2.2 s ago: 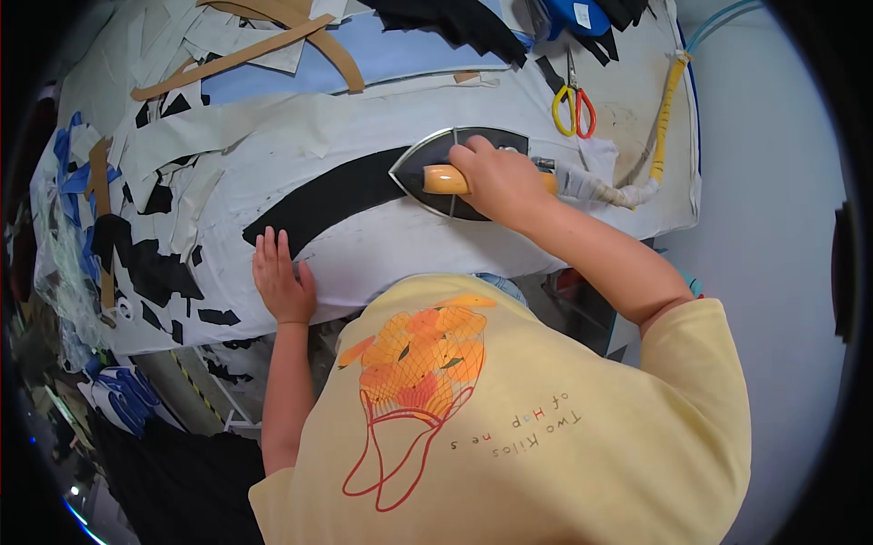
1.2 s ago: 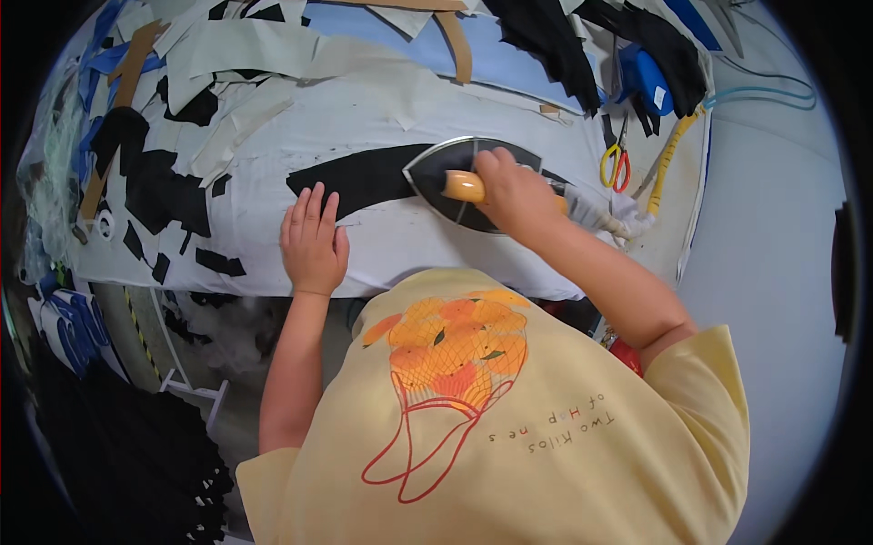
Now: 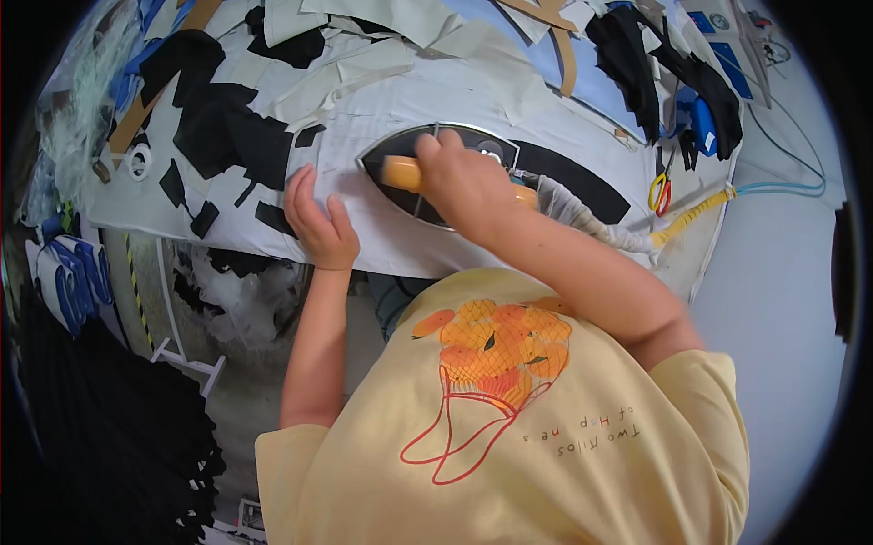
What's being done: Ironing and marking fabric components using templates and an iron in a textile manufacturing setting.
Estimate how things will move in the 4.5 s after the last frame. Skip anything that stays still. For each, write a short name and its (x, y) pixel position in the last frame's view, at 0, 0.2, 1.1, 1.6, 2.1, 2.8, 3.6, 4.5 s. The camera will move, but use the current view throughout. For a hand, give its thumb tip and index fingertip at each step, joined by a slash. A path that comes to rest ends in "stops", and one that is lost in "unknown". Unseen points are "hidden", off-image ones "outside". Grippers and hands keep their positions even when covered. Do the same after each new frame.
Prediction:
steam iron with wooden handle: (439, 172) (418, 168) (489, 196) (595, 204) (602, 217) (636, 237) (667, 253) (667, 253)
curved black fabric piece: (535, 159) (535, 159) (535, 159) (535, 159) (535, 159) (535, 159) (529, 162) (529, 196)
left hand: (333, 195)/(314, 171) (333, 194)/(311, 169) (330, 192)/(313, 171) (333, 188)/(318, 166) (335, 183)/(321, 162) (330, 182)/(313, 163) (323, 174)/(309, 154) (486, 196)/(524, 169)
right hand: (427, 182)/(443, 159) (412, 171)/(419, 156) (474, 208)/(469, 191) (594, 198)/(610, 191) (595, 225)/(609, 211) (642, 238)/(650, 232) (598, 199)/(608, 201) (568, 300)/(570, 295)

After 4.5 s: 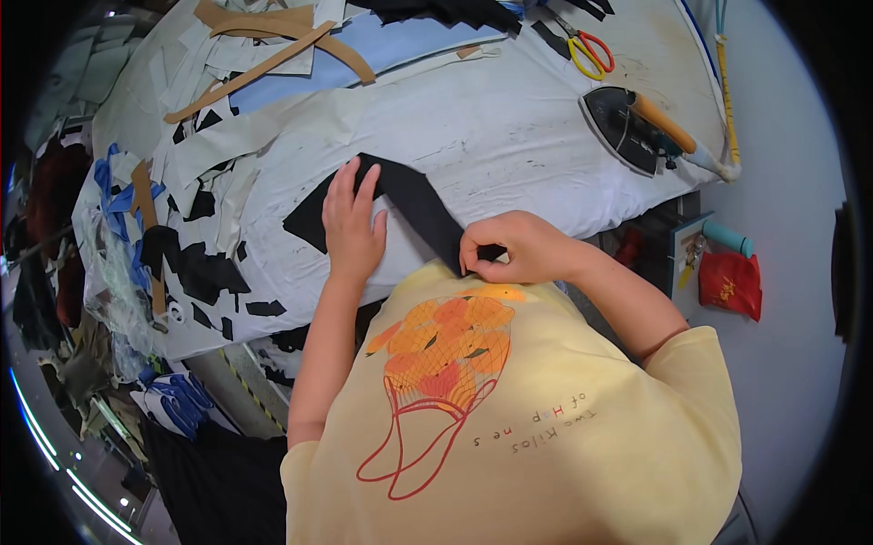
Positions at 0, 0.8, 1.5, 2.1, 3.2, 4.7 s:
curved black fabric piece: (402, 188) (339, 302) (424, 154) (404, 161) (396, 165) (396, 165)
large curved white paper template: (218, 142) (218, 142) hidden hidden hidden (119, 183)
left hand: (374, 212)/(376, 172) (285, 359)/(274, 347) (319, 199)/(314, 192) (348, 228)/(330, 199) (202, 279)/(198, 276) (113, 295)/(100, 309)
right hand: (481, 267)/(477, 262) (434, 214)/(432, 211) (538, 119)/(538, 114) (513, 170)/(516, 127) (496, 186)/(481, 158) (487, 191)/(474, 169)

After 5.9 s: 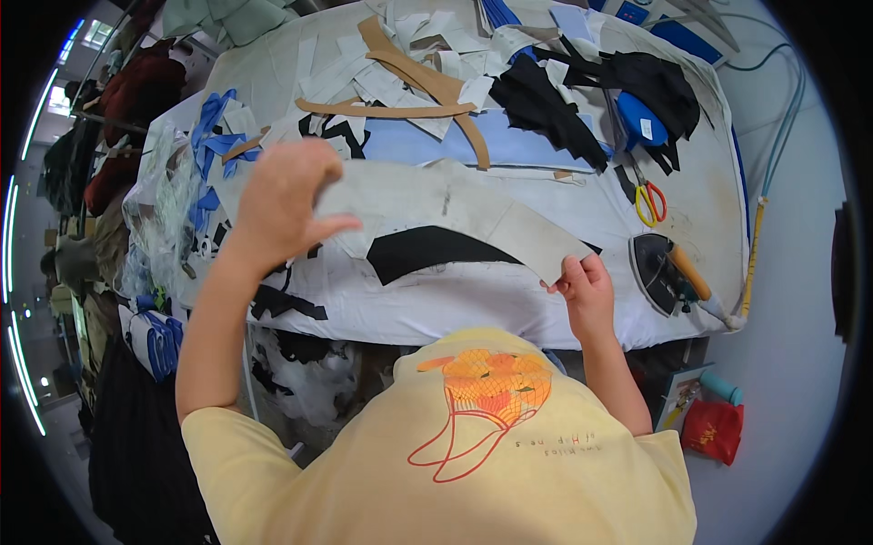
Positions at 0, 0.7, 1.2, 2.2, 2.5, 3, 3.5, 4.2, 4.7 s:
large curved white paper template: (409, 193) (403, 155) stops
curved white paper template with markings: hidden hidden (377, 93) (387, 77) (387, 76) (334, 40) (301, 167) (329, 127) (337, 80)
wide curved brown cardboard template: (406, 65) (406, 65) (406, 65) (406, 65) (406, 65) (406, 65) (406, 65) (385, 46) (370, 92)
narrow arched brown cardboard template: (443, 98) (443, 98) (443, 98) (443, 98) (443, 98) (443, 98) (426, 86) (419, 63) hidden
left hand: (351, 219)/(338, 172) (325, 192)/(323, 189) (384, 107)/(371, 103) (379, 77)/(372, 80) (379, 75)/(374, 78) (310, 50)/(312, 50) (298, 185)/(299, 172) (357, 158)/(353, 153) (360, 99)/(363, 86)
right hand: (572, 255)/(564, 264) (541, 254)/(532, 254) (495, 286)/(496, 285) (492, 291)/(494, 290) (492, 293)/(494, 292) (493, 288)/(495, 287) (446, 116)/(447, 106) (408, 78)/(412, 51) (406, 106)/(390, 91)

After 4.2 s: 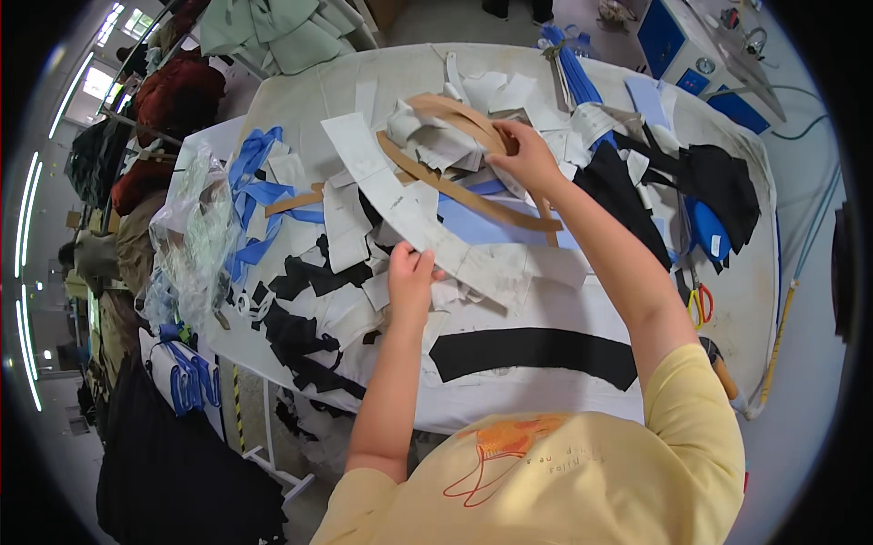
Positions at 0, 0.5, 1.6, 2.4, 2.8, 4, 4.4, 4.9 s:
curved white paper template with markings: (400, 208) (416, 157) (394, 194) (429, 226) (414, 218) (412, 221) (369, 254) (478, 318)
wide curved brown cardboard template: (464, 114) (449, 179) (427, 180) (464, 240) (453, 233) (443, 256) (447, 218) (482, 186)
narrow arched brown cardboard template: (502, 143) hidden (556, 194) stops
thin brown cardboard strip template: (460, 195) (460, 195) hidden (484, 210) stops
left hand: (430, 249)/(424, 240) (442, 188)/(444, 169) (410, 202)/(417, 185) (414, 187)/(454, 172) (462, 219)/(481, 194) (412, 256)/(436, 248) (342, 245)/(356, 247) (429, 319)/(432, 315)
right hand: (490, 160)/(495, 126) (493, 203)/(477, 184) (439, 215)/(440, 174) (459, 230)/(447, 201) (479, 243)/(464, 210) (452, 211)/(445, 227) (491, 176)/(481, 188) (562, 260)/(552, 258)

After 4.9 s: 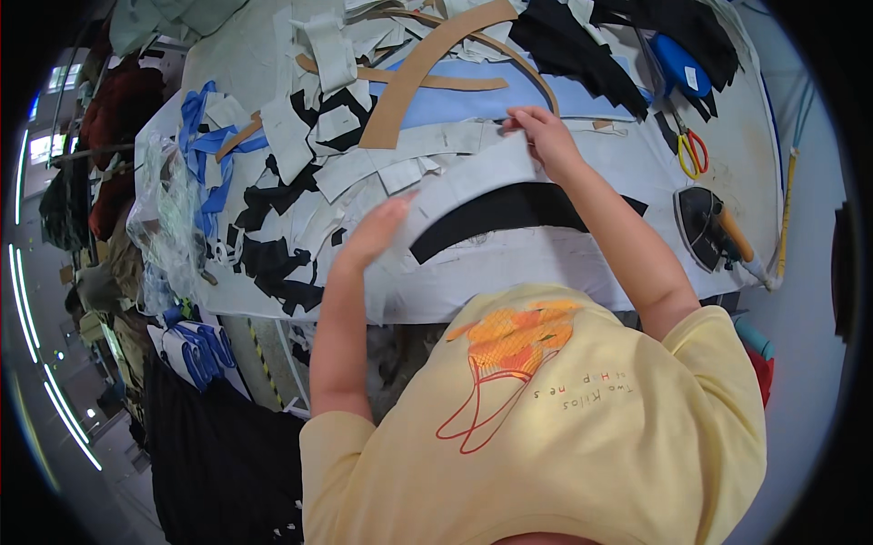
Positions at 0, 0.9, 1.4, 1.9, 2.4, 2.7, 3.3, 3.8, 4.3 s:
curved white paper template with markings: (443, 191) (352, 210) (495, 235) (530, 200) (531, 201) (531, 199) (528, 202) (524, 203) (521, 202)
left hand: (392, 202)/(397, 200) (321, 219)/(328, 214) (452, 229)/(446, 228) (492, 202)/(492, 188) (491, 195)/(489, 187) (493, 195)/(491, 187) (499, 195)/(495, 188) (408, 227)/(394, 217) (402, 225)/(386, 217)
right hand: (518, 110)/(508, 112) (511, 205)/(502, 188) (586, 215)/(578, 228) (624, 214)/(627, 223) (623, 214)/(630, 225) (623, 213)/(630, 224) (573, 230)/(576, 213) (561, 236)/(556, 208) (563, 235)/(556, 210)

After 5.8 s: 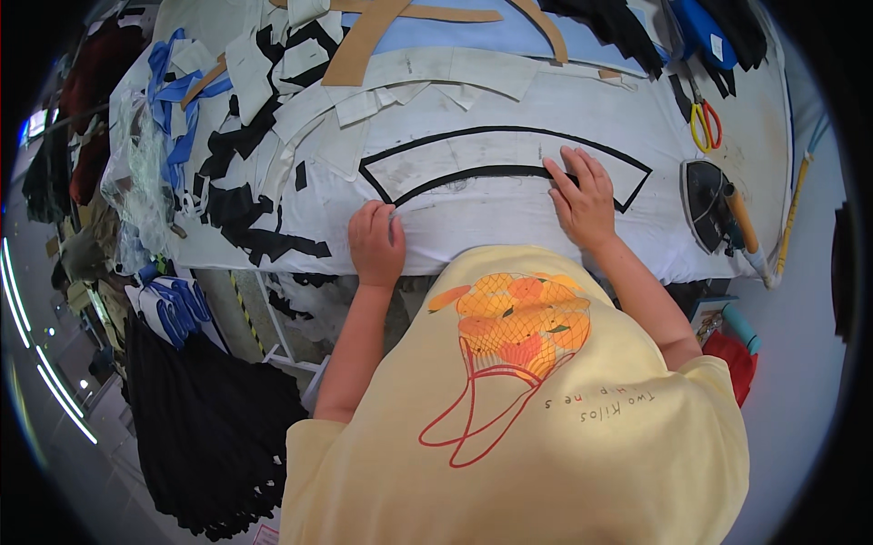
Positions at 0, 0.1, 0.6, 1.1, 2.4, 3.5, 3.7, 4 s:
left hand: (395, 219)/(391, 210) (398, 216)/(395, 202) (533, 194)/(554, 166) (532, 193)/(557, 164) (570, 202)/(592, 174) (582, 196)/(605, 177) (584, 197)/(606, 177) (583, 202)/(603, 184)
right hand: (556, 190)/(550, 161) (555, 190)/(549, 162) (594, 211)/(598, 194) (604, 233)/(612, 219) (617, 91)/(616, 79) (615, 80)/(614, 76) (608, 80)/(609, 78) (618, 81)/(622, 77)

